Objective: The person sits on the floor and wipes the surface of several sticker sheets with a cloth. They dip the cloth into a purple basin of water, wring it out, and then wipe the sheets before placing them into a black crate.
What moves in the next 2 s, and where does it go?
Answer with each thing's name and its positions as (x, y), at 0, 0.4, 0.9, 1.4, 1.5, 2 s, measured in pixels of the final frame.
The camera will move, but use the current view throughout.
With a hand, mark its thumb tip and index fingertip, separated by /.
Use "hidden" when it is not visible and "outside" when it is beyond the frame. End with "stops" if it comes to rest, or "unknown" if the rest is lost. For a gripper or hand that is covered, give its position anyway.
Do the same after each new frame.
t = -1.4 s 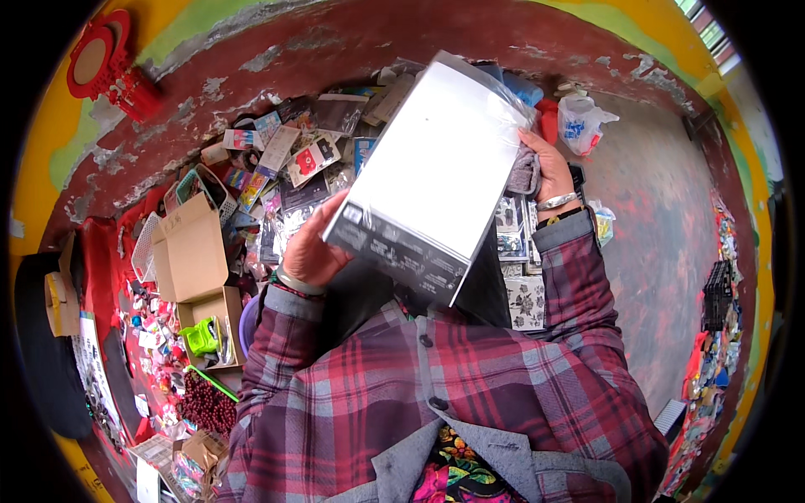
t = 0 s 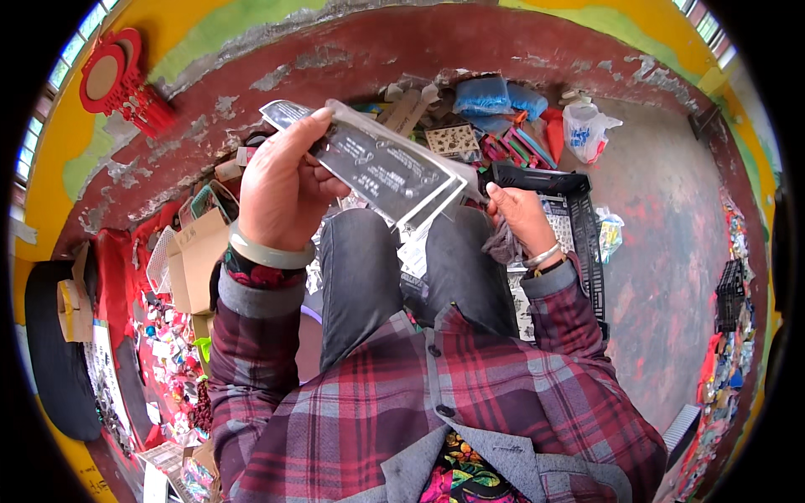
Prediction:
tattoo sticker sheets in clear plastic sleeve: (377, 163) (387, 169) (379, 172) (372, 193) (378, 196) (409, 182)
grey-purple cloth: (502, 241) (481, 220) (466, 259) (460, 283) (473, 288) (478, 291)
left hand: (317, 116)/(337, 113) (335, 112)/(352, 115) (298, 109)/(340, 118) (291, 144)/(335, 126) (301, 140)/(342, 126) (300, 129)/(366, 121)
right hand: (491, 187)/(492, 210) (449, 227)/(448, 173) (445, 210)/(436, 213) (439, 259)/(407, 199) (462, 262)/(410, 197) (446, 252)/(415, 201)

